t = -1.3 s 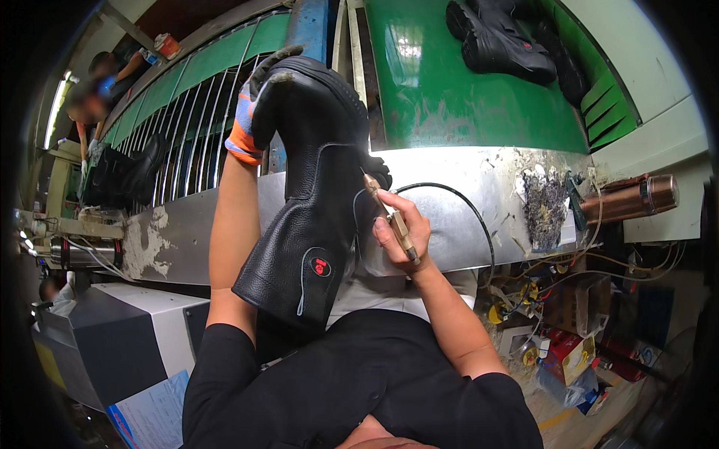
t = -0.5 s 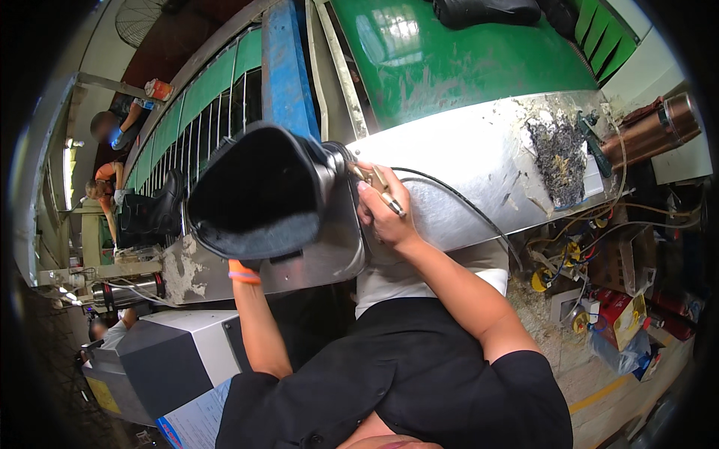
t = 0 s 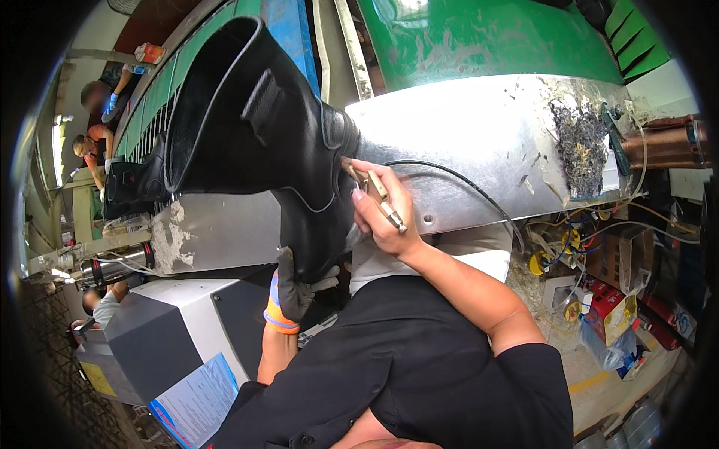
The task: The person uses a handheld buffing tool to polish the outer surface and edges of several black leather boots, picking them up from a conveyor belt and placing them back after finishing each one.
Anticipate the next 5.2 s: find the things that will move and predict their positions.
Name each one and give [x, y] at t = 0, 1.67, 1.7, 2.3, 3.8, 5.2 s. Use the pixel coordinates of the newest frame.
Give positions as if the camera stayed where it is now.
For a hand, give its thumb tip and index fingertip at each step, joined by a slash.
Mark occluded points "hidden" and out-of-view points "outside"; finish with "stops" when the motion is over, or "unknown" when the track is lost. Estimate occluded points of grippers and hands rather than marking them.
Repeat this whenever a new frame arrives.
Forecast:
handheld brass tool with hose: [376, 195] [500, 210] [503, 208] [538, 191] [547, 165] [562, 169]
black leather boot: [275, 152] [361, 89] [362, 85] [334, 158] [335, 108] outside
left hand: [280, 249]/[311, 239] [290, 135]/[287, 113] [286, 125]/[285, 105] [292, 182]/[291, 162] [222, 79]/[237, 57] [205, 140]/[182, 142]
right hand: [356, 194]/[354, 167] [491, 201]/[492, 174] [494, 199]/[494, 172] [531, 178]/[530, 155] [541, 158]/[546, 138] [554, 159]/[564, 136]

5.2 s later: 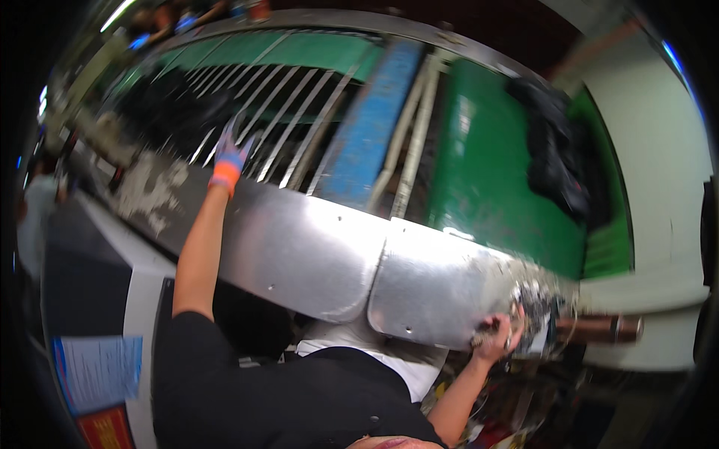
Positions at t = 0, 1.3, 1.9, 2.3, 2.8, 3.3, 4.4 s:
handheld brass tool with hose: [508, 326] [505, 328] [502, 324] [512, 330] [473, 341] [429, 240] [404, 284]
black leather boot: [185, 112] [251, 239] [249, 258] [323, 290] [352, 263] [352, 263] [319, 229]
left hand: [248, 140]/[228, 122] [201, 299]/[194, 289] [321, 267]/[332, 226] [298, 218]/[263, 139] [367, 179]/[372, 125] [390, 167]/[399, 121] [345, 105]/[361, 102]
right hand: [506, 318]/[519, 305] [509, 316]/[521, 303] [505, 316]/[516, 299] [515, 320]/[526, 305] [470, 335]/[480, 315] [406, 236]/[422, 198] [396, 283]/[400, 260]

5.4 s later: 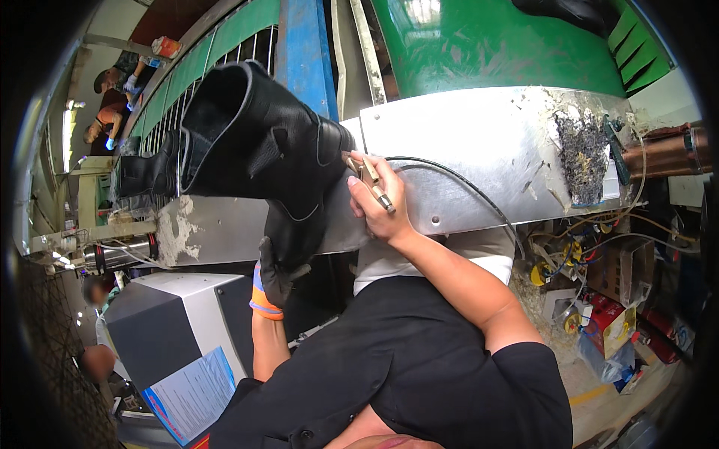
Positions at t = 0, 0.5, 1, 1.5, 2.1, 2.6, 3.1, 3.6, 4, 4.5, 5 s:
handheld brass tool with hose: [370, 183] [390, 218] [457, 265] [505, 206] [515, 162] [511, 140] [470, 205] [554, 200] [481, 121] [564, 183] [562, 173]
black leather boot: [270, 157] [295, 147] [332, 141] [356, 109] [330, 149] [323, 157] [320, 161] [322, 157] [319, 152] [327, 144] outside
left hand: [262, 239]/[287, 230] [308, 247]/[341, 238] [381, 216]/[427, 219] [426, 199]/[440, 178] [294, 180]/[288, 167] [300, 186]/[294, 171] [299, 187]/[293, 172] [297, 182]/[292, 167] [300, 179]/[293, 162] [267, 152]/[270, 132] outside
right hand: [350, 180]/[352, 158] [373, 220]/[368, 192] [441, 268]/[442, 235] [492, 196]/[495, 169] [507, 151]/[499, 149] [505, 121]/[487, 110] [461, 202]/[473, 171] [545, 196]/[561, 173] [473, 130]/[489, 91] [550, 173]/[569, 152] [553, 168]/[567, 147]

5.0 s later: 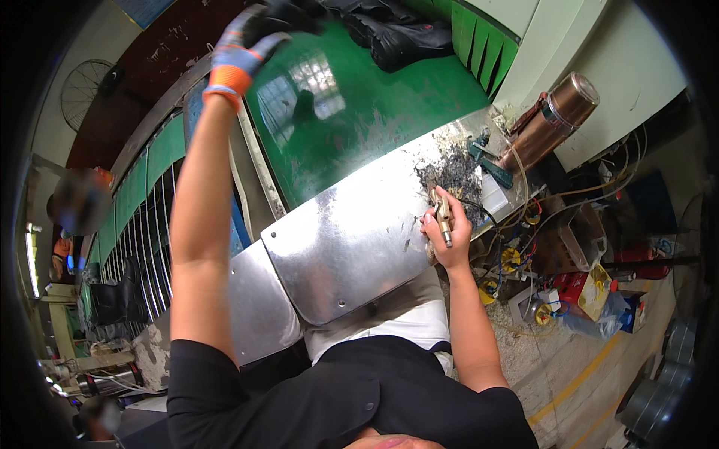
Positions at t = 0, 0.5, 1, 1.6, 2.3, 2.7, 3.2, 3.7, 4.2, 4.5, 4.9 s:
handheld brass tool with hose: [442, 217] [450, 219] [453, 215] [450, 213] [466, 212] [462, 215] [451, 213] [459, 220] [453, 218] [459, 219] [454, 251]
black leather boot: [290, 13] [315, 50] stops
black leather boot: [116, 301] [116, 301] [116, 301] [116, 301] [116, 301] [127, 288] [129, 304] [221, 323] [202, 351] [168, 363] [194, 344]
left hand: [279, 39]/[269, 18] [270, 301]/[261, 284] [273, 295]/[261, 278] [275, 297]/[261, 281] [175, 256]/[159, 248] [113, 287]/[103, 301] [148, 316]/[145, 320] [222, 396]/[211, 395] [243, 286]/[230, 254] [184, 308]/[138, 291] [191, 248]/[169, 213]
right hand: [430, 217]/[439, 191] [436, 218]/[445, 191] [439, 213]/[449, 189] [438, 210]/[447, 185] [452, 205]/[460, 180] [449, 207]/[457, 182] [445, 205]/[453, 182] [446, 210]/[453, 184] [442, 211]/[447, 185] [446, 211]/[453, 185] [436, 244]/[442, 219]

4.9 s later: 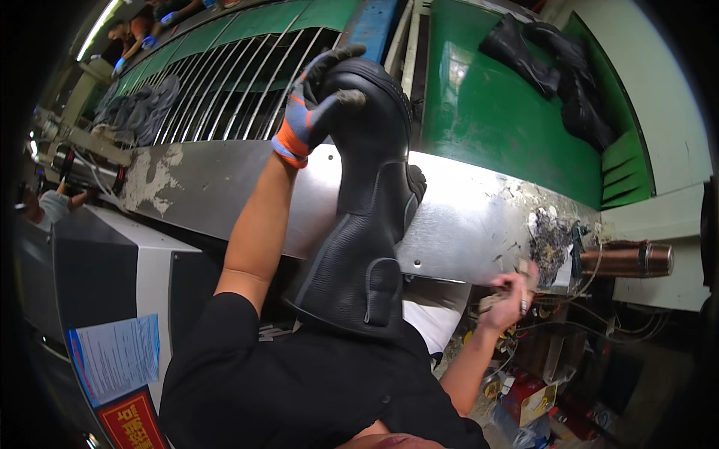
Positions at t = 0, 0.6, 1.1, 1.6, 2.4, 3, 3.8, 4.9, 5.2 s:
handheld brass tool with hose: [521, 288] [453, 148] [458, 192] [429, 224] [422, 215] [392, 225] [421, 285] [488, 302] [508, 262]
black leather boot: [362, 202] [373, 192] [374, 191] [368, 187] [321, 188] [319, 155] [370, 172] [423, 160] [419, 167]
left hand: [359, 102]/[357, 53] [403, 92]/[409, 46] [409, 100]/[424, 49] [396, 79]/[412, 42] [262, 114]/[287, 112] [266, 223]/[286, 229] [347, 259]/[375, 272] [370, 226]/[387, 203] [382, 160]/[396, 148]
right hand: [516, 273]/[528, 259] [426, 141]/[439, 99] [441, 188]/[455, 155] [416, 219]/[424, 193] [415, 209]/[414, 190] [380, 215]/[388, 197] [409, 280]/[414, 257] [492, 293]/[497, 275] [513, 249]/[507, 234]

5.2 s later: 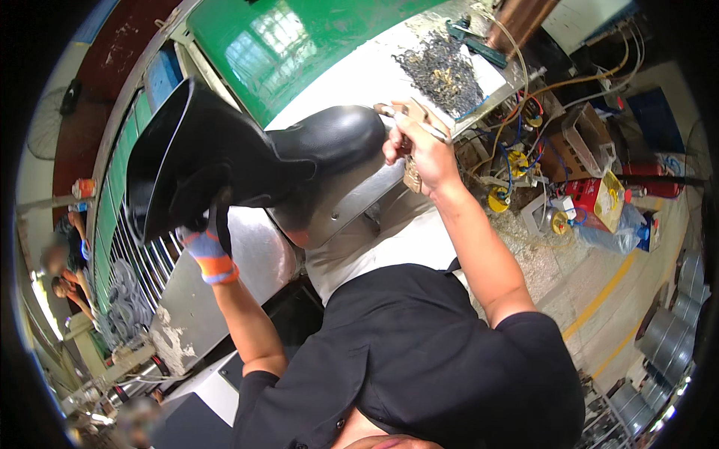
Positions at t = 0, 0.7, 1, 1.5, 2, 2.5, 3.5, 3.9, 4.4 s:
handheld brass tool with hose: [413, 129] [398, 109] [418, 134] [428, 152] [405, 123] [387, 142] [378, 216] [447, 89] [433, 116]
black leather boot: [247, 159] [250, 193] [249, 194] [250, 194] [250, 196] [250, 196] [250, 196] stops
left hand: [221, 189]/[215, 173] [227, 229]/[218, 210] [226, 231]/[218, 210] [227, 229]/[217, 211] [223, 230]/[212, 209] [222, 230]/[214, 211] [223, 230]/[214, 210] [231, 229]/[223, 209] [199, 239]/[205, 209]
right hand: [399, 115]/[386, 108] [385, 116]/[385, 85] [402, 138]/[404, 106] [410, 150]/[406, 137] [395, 128]/[397, 88] [385, 142]/[381, 97] [367, 215]/[367, 179] [446, 101]/[445, 63] [430, 122]/[428, 87]

